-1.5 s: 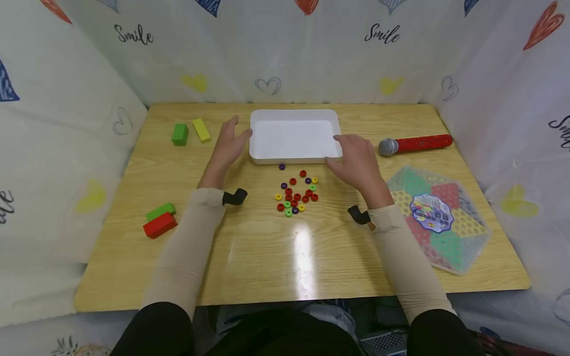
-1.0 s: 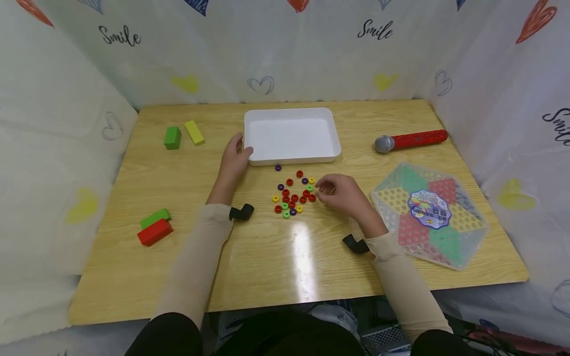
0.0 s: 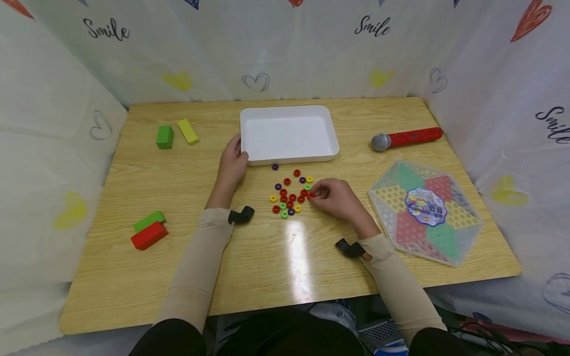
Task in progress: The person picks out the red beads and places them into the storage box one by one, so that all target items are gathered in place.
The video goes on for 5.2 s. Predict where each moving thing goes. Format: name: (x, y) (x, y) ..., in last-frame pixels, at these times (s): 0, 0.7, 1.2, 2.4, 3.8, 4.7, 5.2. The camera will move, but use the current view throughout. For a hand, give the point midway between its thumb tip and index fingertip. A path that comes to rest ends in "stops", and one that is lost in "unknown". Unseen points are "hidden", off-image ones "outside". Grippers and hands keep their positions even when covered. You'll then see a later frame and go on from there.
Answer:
red bead: (311, 195) (304, 131) (296, 124) (292, 128) stops
red bead: (304, 193) (304, 193) (304, 193) (304, 193) (305, 173) (286, 121) (282, 123)
right hand: (308, 198) (303, 131) (295, 124) (297, 141) (303, 176) (285, 120) (281, 124)

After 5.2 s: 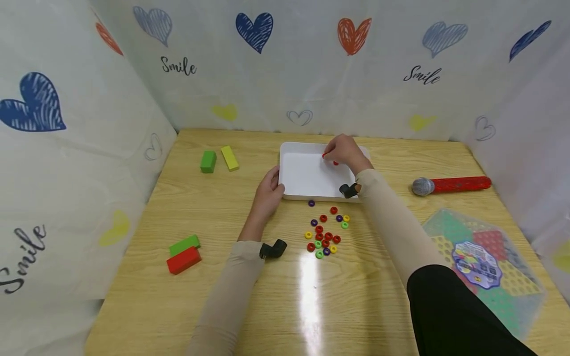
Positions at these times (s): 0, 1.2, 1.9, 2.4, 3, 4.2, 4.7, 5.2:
red bead: (334, 210) (334, 210) (334, 210) (334, 210) (335, 209) (327, 172) (307, 154) (301, 159)
right hand: (322, 156) (326, 152) (339, 195) (338, 209) (332, 210) (325, 173) (305, 156) (300, 158)

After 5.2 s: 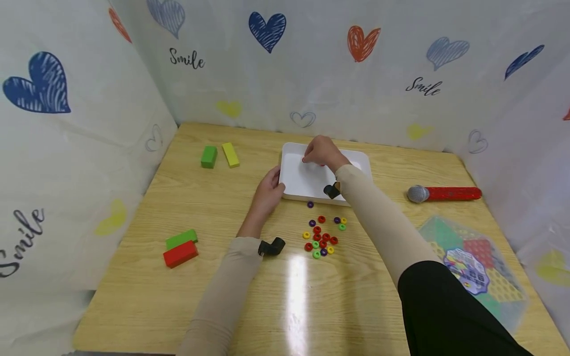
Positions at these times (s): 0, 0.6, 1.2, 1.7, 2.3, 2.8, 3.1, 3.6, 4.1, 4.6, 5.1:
red bead: (322, 220) (322, 220) (322, 220) (322, 220) (322, 220) (322, 218) (322, 217) (331, 195) (336, 168) (333, 173) (333, 173)
right hand: (302, 159) (301, 162) (307, 153) (320, 172) (325, 210) (320, 219) (320, 221) (330, 197) (335, 170) stops

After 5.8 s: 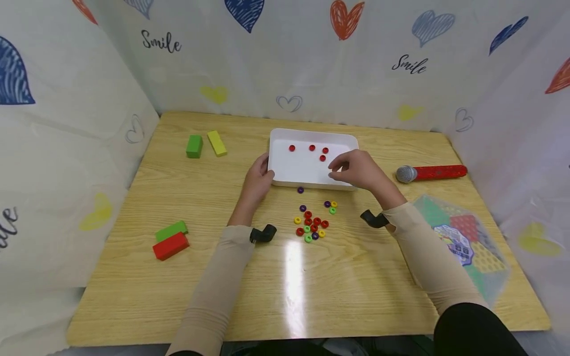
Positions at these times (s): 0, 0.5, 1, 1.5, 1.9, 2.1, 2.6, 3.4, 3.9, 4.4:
red bead: (325, 223) (325, 223) (325, 222) (324, 221) (327, 213) (328, 208) (336, 176) (336, 151) (333, 146) (332, 153)
right hand: (328, 174) (325, 212) (323, 227) (322, 227) (325, 217) (327, 213) (335, 180) (334, 152) (332, 148) (331, 153)

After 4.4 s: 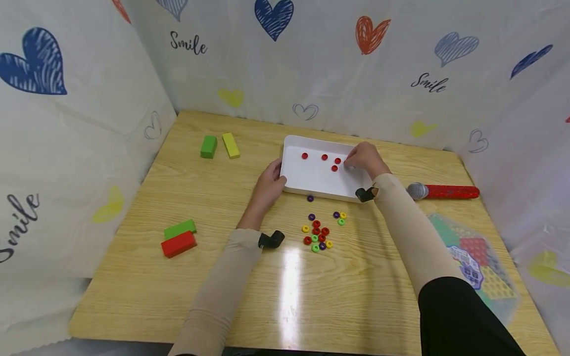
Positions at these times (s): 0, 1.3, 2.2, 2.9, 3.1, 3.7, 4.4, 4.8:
red bead: (325, 231) (325, 231) (326, 229) (326, 215) (326, 193) (319, 160) (311, 159) (313, 161)
right hand: (345, 163) (335, 219) (324, 233) (325, 218) (325, 196) (316, 162) (309, 159) (311, 160)

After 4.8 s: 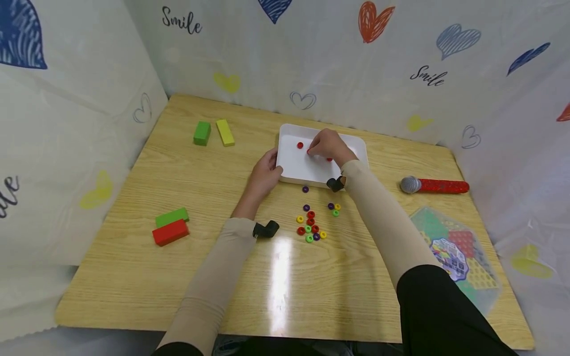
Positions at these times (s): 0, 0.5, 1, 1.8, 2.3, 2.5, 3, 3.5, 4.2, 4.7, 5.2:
red bead: (315, 228) (315, 228) (315, 228) (316, 227) (316, 226) (316, 225) (320, 214) (324, 179) (319, 154) stops
right hand: (307, 152) (311, 146) (320, 167) (315, 231) (313, 232) (313, 232) (316, 220) (322, 181) (317, 154) stops

